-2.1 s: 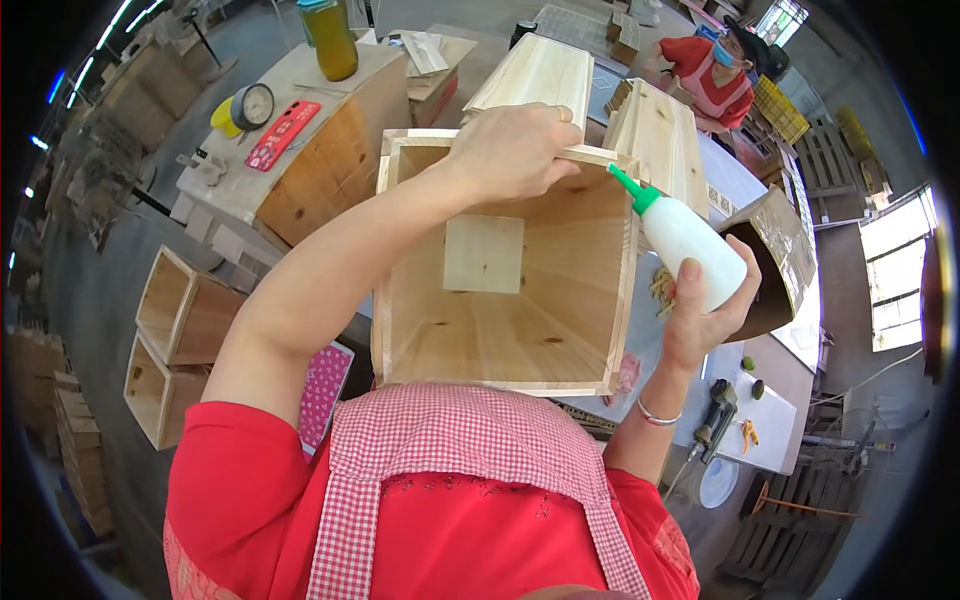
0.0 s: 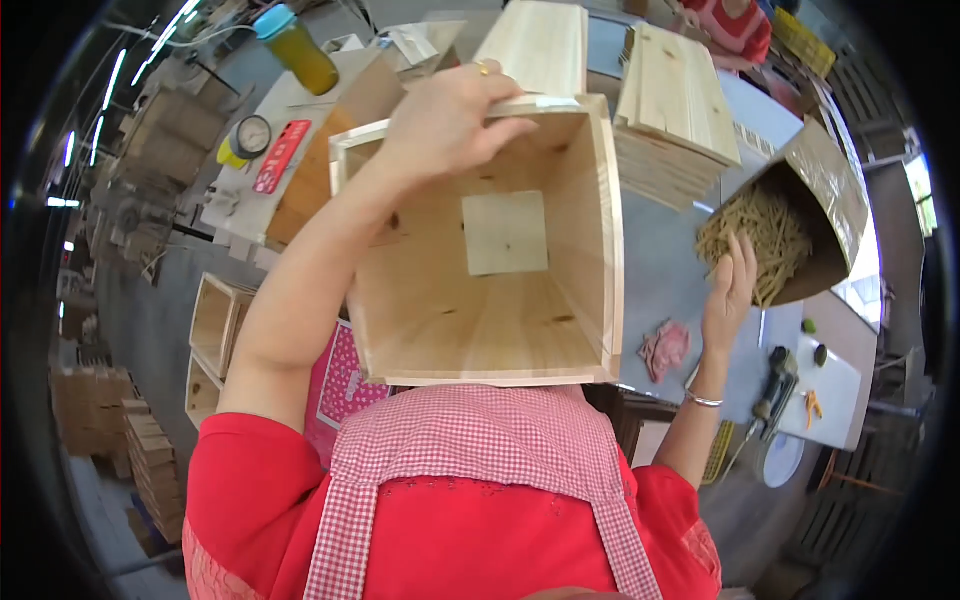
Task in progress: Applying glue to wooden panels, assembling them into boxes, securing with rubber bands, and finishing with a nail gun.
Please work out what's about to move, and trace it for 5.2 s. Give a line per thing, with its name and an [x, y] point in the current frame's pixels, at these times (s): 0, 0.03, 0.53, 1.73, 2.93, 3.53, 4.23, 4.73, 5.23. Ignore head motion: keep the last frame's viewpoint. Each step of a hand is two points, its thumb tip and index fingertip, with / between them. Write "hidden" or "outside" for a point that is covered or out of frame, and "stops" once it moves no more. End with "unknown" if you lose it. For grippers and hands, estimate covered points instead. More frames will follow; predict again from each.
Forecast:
tapered wooden box: [480, 247] [480, 249] [486, 256] [485, 255] [440, 284] [476, 244] [475, 260] stops
left hand: [525, 123]/[510, 100] [527, 122]/[512, 101] [534, 134]/[522, 112] [531, 135]/[517, 114] [479, 253]/[467, 227] [570, 316]/[565, 307] [550, 314]/[545, 298] stops
right hand: [715, 280]/[723, 265] [712, 254]/[719, 227] [557, 178]/[555, 115] [574, 172]/[593, 91] [560, 253]/[596, 205] [603, 294]/[627, 264] [590, 309]/[598, 261] [573, 295]/[589, 245] [566, 288]/[580, 249]

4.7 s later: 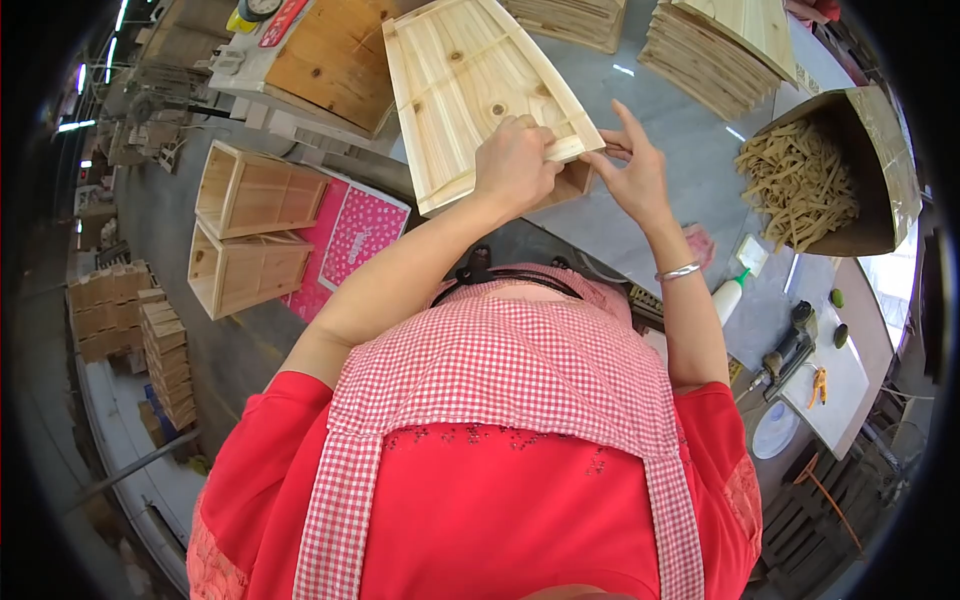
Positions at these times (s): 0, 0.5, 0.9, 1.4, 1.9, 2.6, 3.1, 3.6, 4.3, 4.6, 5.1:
tapered wooden box: [483, 102] [481, 101] [479, 100] [485, 103] [482, 106] [497, 111] [489, 99] [503, 109] [492, 100] [485, 109] [489, 125]
pink rag: [696, 246] [696, 246] [696, 246] [678, 257] [679, 229] [679, 229] [553, 165] [661, 170] [657, 205] stops
pneumatic nail gun: [790, 345] [790, 345] [790, 345] [790, 345] [790, 345] [790, 345] [790, 345] [790, 345] [796, 338] [815, 354] [657, 167]
left hand: [556, 167]/[549, 146] [555, 168]/[549, 146] [549, 178]/[552, 142] [534, 175]/[555, 143] [537, 174]/[554, 143] [529, 169]/[554, 141] [526, 174]/[549, 145] [520, 170]/[546, 139] [525, 179]/[549, 146] [531, 179]/[552, 146] [552, 178]/[561, 147]
right hand: [588, 153]/[612, 103] [580, 146]/[603, 109] [580, 146]/[607, 107] [676, 230]/[698, 222] [566, 163]/[595, 131] [652, 204]/[667, 177] [555, 180]/[578, 169] [681, 185]/[679, 185] [779, 345]/[797, 346] [809, 353]/[810, 358] [689, 211]/[700, 187]

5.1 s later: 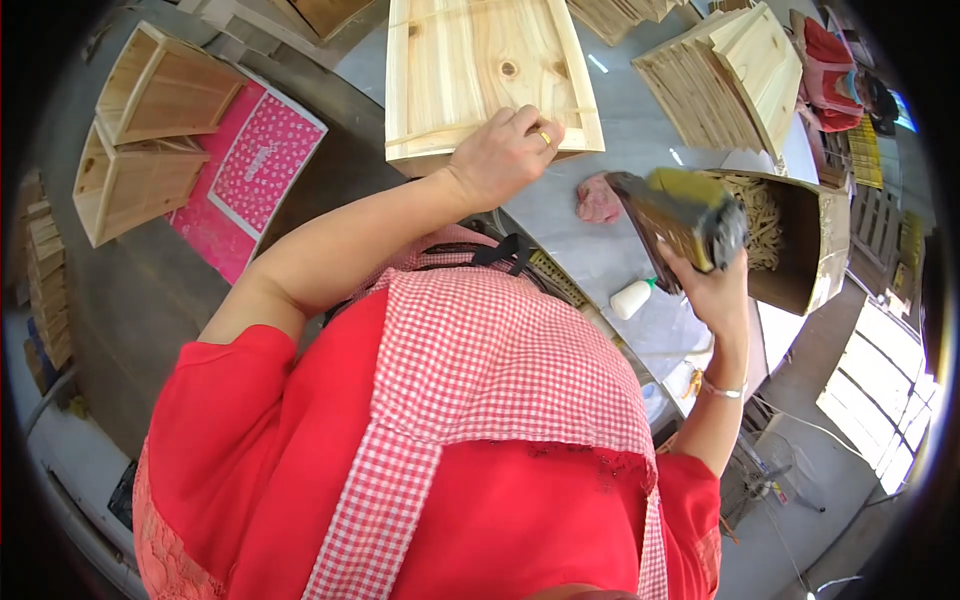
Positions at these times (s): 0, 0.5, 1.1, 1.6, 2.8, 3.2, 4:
tapered wooden box: [487, 78] [488, 81] [488, 82] [488, 80] [521, 55] [585, 32] [616, 23]
pneumatic nail gun: [679, 217] [644, 160] [643, 157] [640, 145] [664, 334] [666, 325] [661, 338]
tan rubber band: [435, 133] [435, 133] [435, 133] [435, 133] hidden hidden outside
left hand: [532, 155]/[555, 130] [543, 162]/[561, 134] [541, 163]/[560, 133] [542, 162]/[562, 133] [524, 21]/[607, 6] outside outside
right hand: [666, 245]/[681, 226] [645, 203]/[656, 186] [643, 204]/[653, 184] [641, 194]/[650, 172] [646, 343]/[667, 339] [646, 327]/[672, 327] outside

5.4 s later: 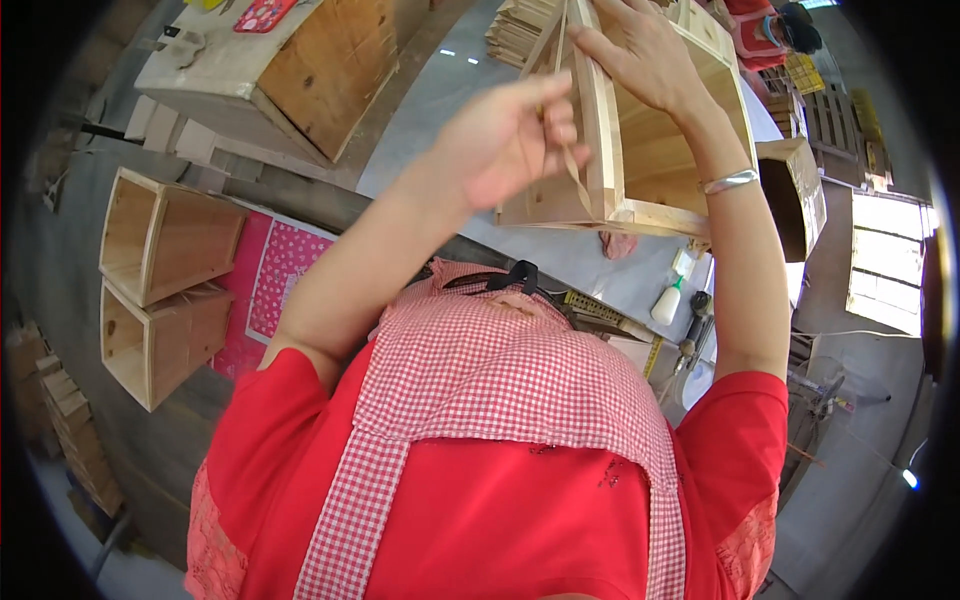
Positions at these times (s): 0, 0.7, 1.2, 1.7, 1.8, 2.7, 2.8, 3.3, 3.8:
tapered wooden box: [638, 135] [651, 132] [635, 131] [647, 149] [645, 167] [632, 174] [601, 201] [296, 373] [220, 385]
tan rubber band: [567, 150] [550, 100] hidden hidden hidden hidden hidden hidden hidden
left hand: [563, 77]/[566, 95] [549, 128]/[565, 108] [578, 97]/[535, 62] [595, 105]/[557, 61] [600, 91]/[561, 61] [545, 164]/[525, 141] [505, 236]/[488, 177] [322, 443]/[283, 411] [247, 438]/[230, 423]
right hand: [580, 35]/outside [560, 31]/outside [718, 67]/[716, 40] [726, 89]/[719, 65] [746, 122]/[739, 93] [738, 226]/[724, 193] [733, 234]/[718, 195] [401, 290]/[364, 271] [253, 356]/[251, 347]

